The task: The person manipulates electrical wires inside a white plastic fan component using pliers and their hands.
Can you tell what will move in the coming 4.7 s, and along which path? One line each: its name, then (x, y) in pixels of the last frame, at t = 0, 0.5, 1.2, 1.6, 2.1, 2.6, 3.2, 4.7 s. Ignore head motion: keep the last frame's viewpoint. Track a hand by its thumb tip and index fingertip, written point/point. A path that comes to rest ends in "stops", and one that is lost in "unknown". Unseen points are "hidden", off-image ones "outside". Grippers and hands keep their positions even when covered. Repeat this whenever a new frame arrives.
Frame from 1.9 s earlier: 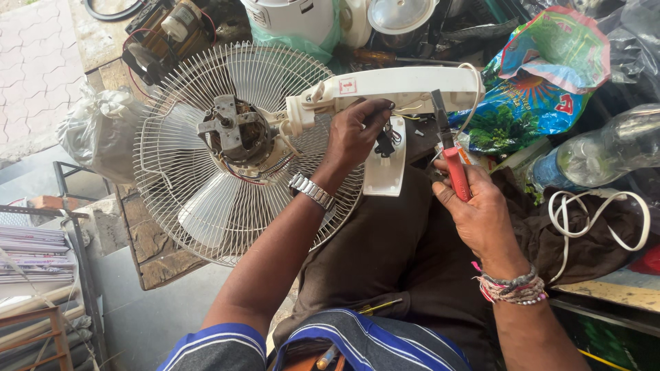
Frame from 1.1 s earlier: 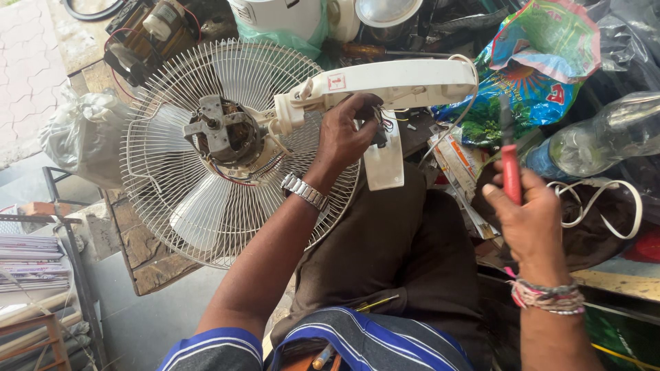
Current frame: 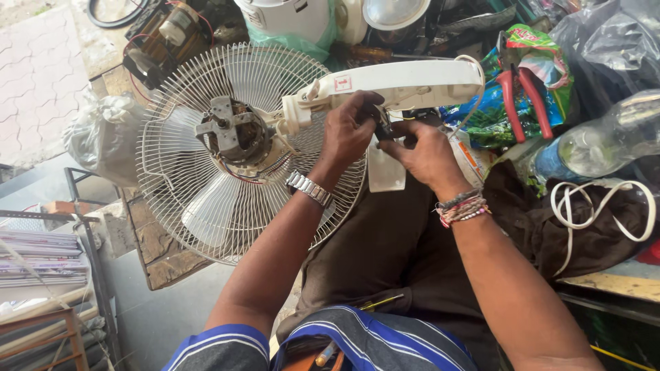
small black capacitor with leads: (384, 131) (388, 134) (395, 160) (392, 171) (384, 167) (380, 180) (375, 162) (375, 162)
left hand: (369, 118)/(378, 100) (383, 114)/(381, 102) (377, 106)/(380, 100) (378, 107)/(379, 101) (378, 109)/(379, 104) (379, 110)/(381, 105) (382, 118)/(384, 103) (388, 116)/(386, 104)
right hand: (384, 143)/(395, 127) (378, 144)/(395, 128) (391, 166)/(404, 155) (395, 180)/(402, 168) (380, 179)/(387, 153) (384, 193)/(381, 166) (410, 126)/(413, 115) (484, 70)/(494, 63)

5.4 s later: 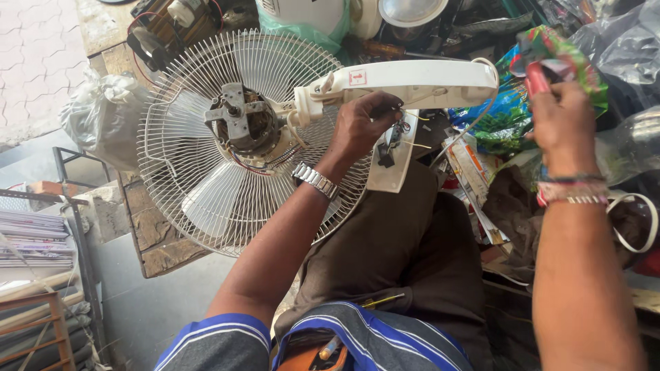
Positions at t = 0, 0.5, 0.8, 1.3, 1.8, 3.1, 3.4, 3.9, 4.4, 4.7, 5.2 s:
red-handled pliers: (536, 78) (451, 104) (433, 110) (428, 107) (428, 114) (429, 113) (428, 112) (427, 117) (477, 125) (493, 155) (471, 149)
left hand: (398, 115)/(397, 106) (398, 120)/(394, 93) (398, 123)/(392, 92) (400, 122)/(393, 92) (401, 121)/(393, 93) (401, 125)/(395, 94) (401, 126)/(395, 93) (402, 124)/(394, 93) (404, 122)/(397, 96) (400, 118)/(395, 97) (395, 116)/(394, 101)
right hand: (532, 94)/(538, 91) (454, 126)/(456, 108) (464, 132)/(441, 112) (440, 124)/(439, 111) (436, 136)/(438, 112) (463, 133)/(449, 117) (461, 134)/(448, 116) (449, 143)/(453, 130) (461, 147)/(459, 139) (491, 162)/(473, 161) (470, 148)/(454, 136)

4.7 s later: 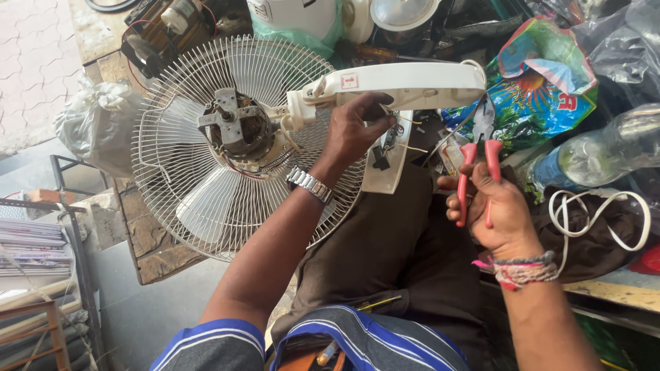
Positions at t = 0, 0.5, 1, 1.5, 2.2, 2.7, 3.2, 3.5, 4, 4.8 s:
red-handled pliers: (481, 157) (461, 151) (518, 104) (500, 123) stops
small black capacitor with leads: (381, 163) (381, 163) (381, 163) (381, 163) (391, 240) (399, 295) (405, 289) stops
left hand: (392, 120)/(388, 100) (388, 119)/(387, 104) (385, 119)/(387, 103) (387, 118)/(387, 104) (383, 113)/(387, 100) stops
right hand: (483, 163)/(466, 162) (463, 150)/(447, 138) (495, 140)/(511, 126) (469, 129)/(479, 122) (382, 186)/(374, 187) (421, 277)/(404, 269) (424, 296)/(402, 273) (426, 238)/(422, 227) (400, 117)/(399, 107) (390, 117)/(393, 110)

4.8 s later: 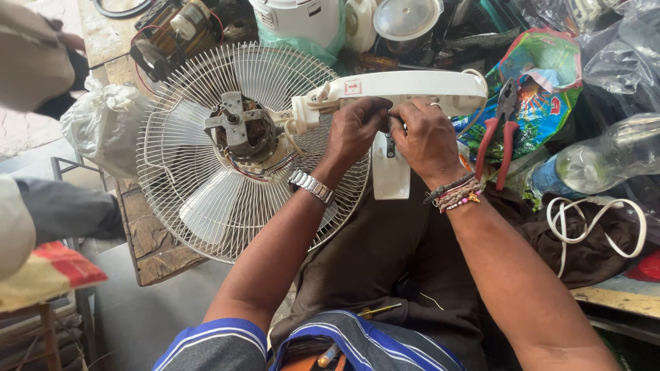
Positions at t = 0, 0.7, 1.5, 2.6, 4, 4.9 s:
right hand: (392, 120)/(394, 113) (416, 109)/(418, 107) (453, 134)/(456, 130) (392, 125)/(395, 118) (402, 144)/(404, 139) (400, 133)/(408, 132)

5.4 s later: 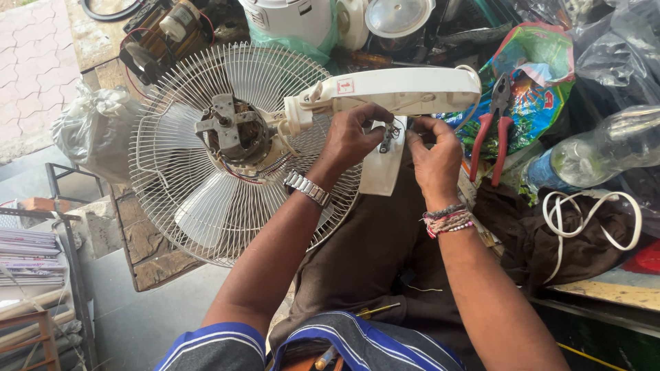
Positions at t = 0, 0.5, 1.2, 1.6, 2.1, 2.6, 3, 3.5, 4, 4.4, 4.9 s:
red-handled pliers: (494, 125) (494, 125) (494, 125) (494, 125) (498, 118) (511, 131) (432, 177) (423, 158) (452, 171) (439, 164) (425, 143)
white plastic switch cover plate: (383, 158) (383, 159) (384, 157) (393, 160) (390, 161) (385, 159) (389, 161) (384, 163) (392, 163) (399, 161) (384, 165)
left hand: (384, 130)/(388, 118) (392, 137)/(394, 131) (393, 138)/(395, 117) (398, 137)/(400, 123) (397, 133)/(396, 124) (397, 132)/(396, 126) (397, 131)/(394, 123) (398, 131)/(395, 124) (391, 134)/(391, 129) (399, 121)/(403, 117) (398, 127)/(400, 122)
right hand: (410, 131)/(416, 123) (407, 136)/(409, 131) (407, 132)/(411, 128) (409, 128)/(408, 125) (467, 156)/(492, 131) (510, 146)/(512, 131) (422, 201)/(428, 198) (422, 177)/(416, 161) (446, 191)/(442, 179) (437, 186)/(431, 169) (417, 172)/(427, 163)

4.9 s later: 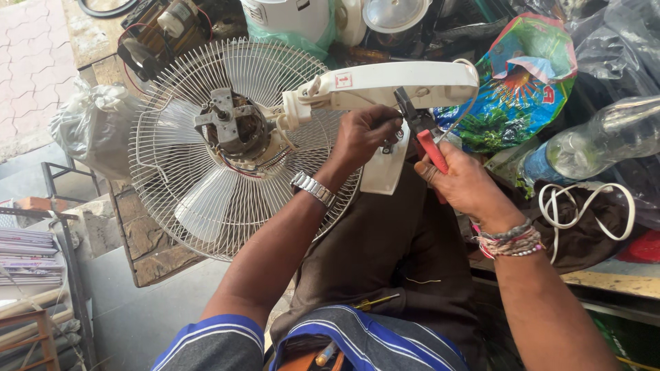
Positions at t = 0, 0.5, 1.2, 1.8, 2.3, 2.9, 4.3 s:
red-handled pliers: (426, 138) (422, 135) (435, 135) (441, 155) (433, 151) (426, 144) (438, 178)
right hand: (417, 167)/(427, 158) (424, 170)/(432, 132) (441, 154)/(430, 161) (436, 187)/(450, 162) (423, 181)/(429, 170) (420, 175)/(435, 155) (431, 196)/(424, 191)

